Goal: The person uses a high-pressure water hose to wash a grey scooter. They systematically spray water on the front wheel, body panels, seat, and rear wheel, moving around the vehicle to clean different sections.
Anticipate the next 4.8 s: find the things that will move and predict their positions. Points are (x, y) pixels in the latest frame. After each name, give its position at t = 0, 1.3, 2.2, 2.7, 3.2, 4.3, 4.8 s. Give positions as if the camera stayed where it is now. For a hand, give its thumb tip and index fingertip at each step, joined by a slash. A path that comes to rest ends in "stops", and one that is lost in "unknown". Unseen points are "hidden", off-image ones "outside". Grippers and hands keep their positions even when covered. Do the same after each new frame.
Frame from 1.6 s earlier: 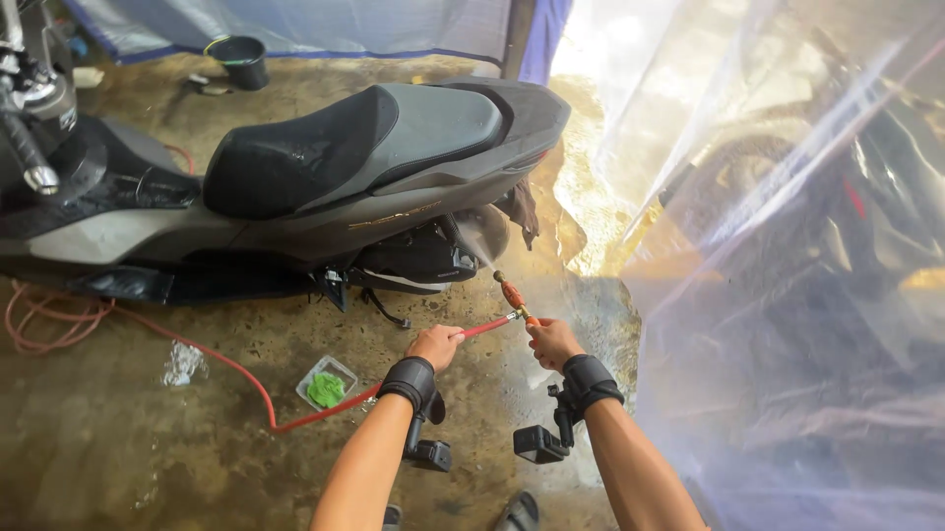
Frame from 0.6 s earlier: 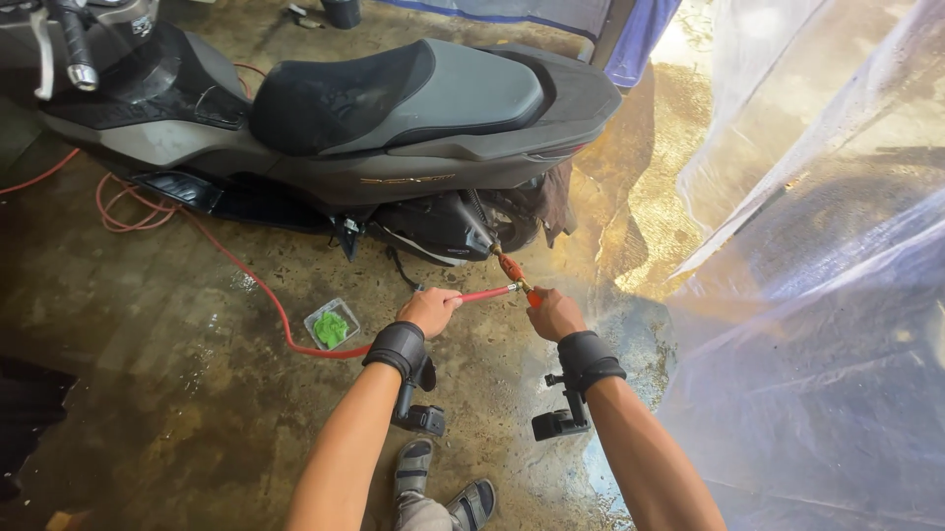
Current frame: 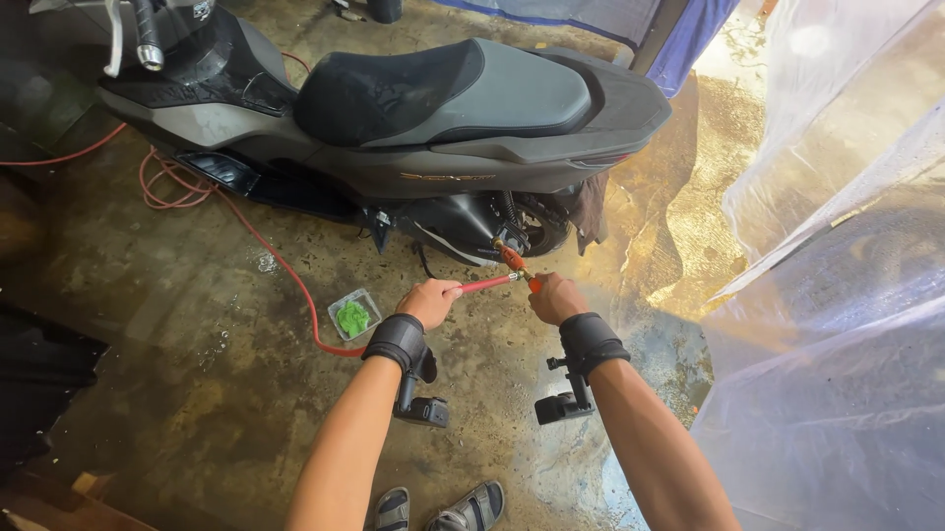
orange and brass spray gun: (517, 264) (516, 275) (417, 297) (451, 355) (438, 372) (471, 373) (470, 373)
red water hose: (325, 347) (292, 330) (223, 398) (286, 452) (319, 469) (350, 471) (354, 472)
left hand: (459, 290)/(461, 286) (451, 288)/(456, 285) (352, 331)/(359, 326) (392, 401)/(396, 391) (395, 422)/(395, 416) (433, 416)/(433, 406) (433, 418)/(433, 408)
right hand: (534, 294)/(535, 281) (528, 303)/(532, 299) (434, 328)/(440, 316) (464, 397)/(472, 373) (453, 409)/(458, 392) (475, 402)/(484, 389) (475, 402)/(484, 388)

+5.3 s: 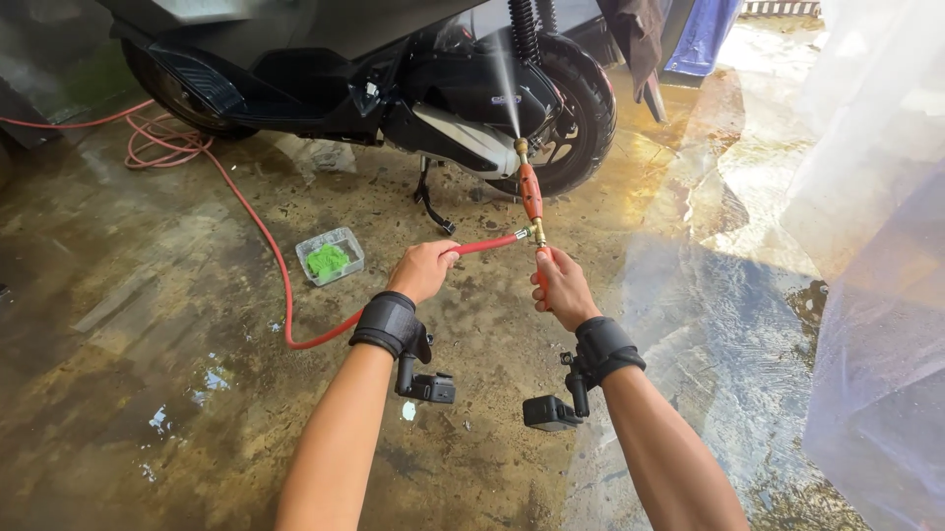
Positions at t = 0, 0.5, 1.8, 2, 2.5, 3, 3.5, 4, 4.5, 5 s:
orange and brass spray gun: (532, 201) (546, 205) (570, 205) (560, 204) (533, 208) (561, 195) (570, 190) (572, 187) (579, 186) (588, 235)
red water hose: (291, 342) (311, 340) (314, 332) (318, 334) (319, 341) (324, 321) (318, 312) (328, 313) stops
left hand: (454, 252)/(455, 255) (478, 258)/(477, 259) (493, 258)/(497, 250) (484, 258)/(490, 251) (469, 262)/(472, 259) (484, 246)/(489, 241) (492, 239)/(496, 231) (494, 242)/(504, 228) (495, 243)/(510, 228) (512, 264)/(525, 255)
right hand: (540, 254)/(533, 254) (547, 271)/(570, 266) (562, 273)/(573, 265) (556, 269)/(565, 260) (540, 271)/(547, 261) (557, 260)/(565, 254) (563, 255)/(570, 255) (571, 251)/(577, 244) (578, 251)/(583, 249) (586, 284)/(589, 289)

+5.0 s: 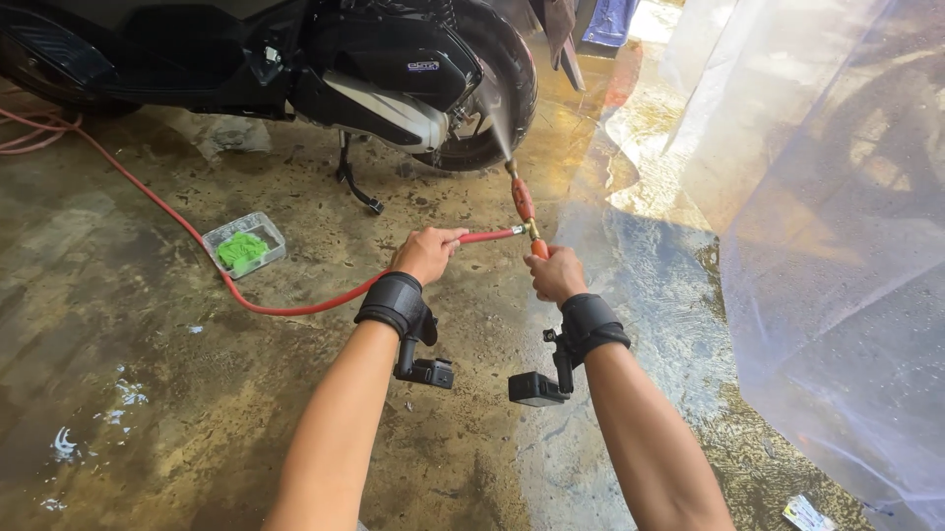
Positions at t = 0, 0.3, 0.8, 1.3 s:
orange and brass spray gun: (524, 207) (514, 230) (493, 217) (497, 217)
red water hose: (258, 310) (269, 324) stops
left hand: (453, 242)/(465, 231) (451, 256)/(460, 247) (428, 242)/(438, 233) (432, 243)/(440, 237)
right hand: (526, 255)/(530, 260) (518, 270)/(524, 279) (499, 258)/(505, 267) (501, 258)/(506, 268)

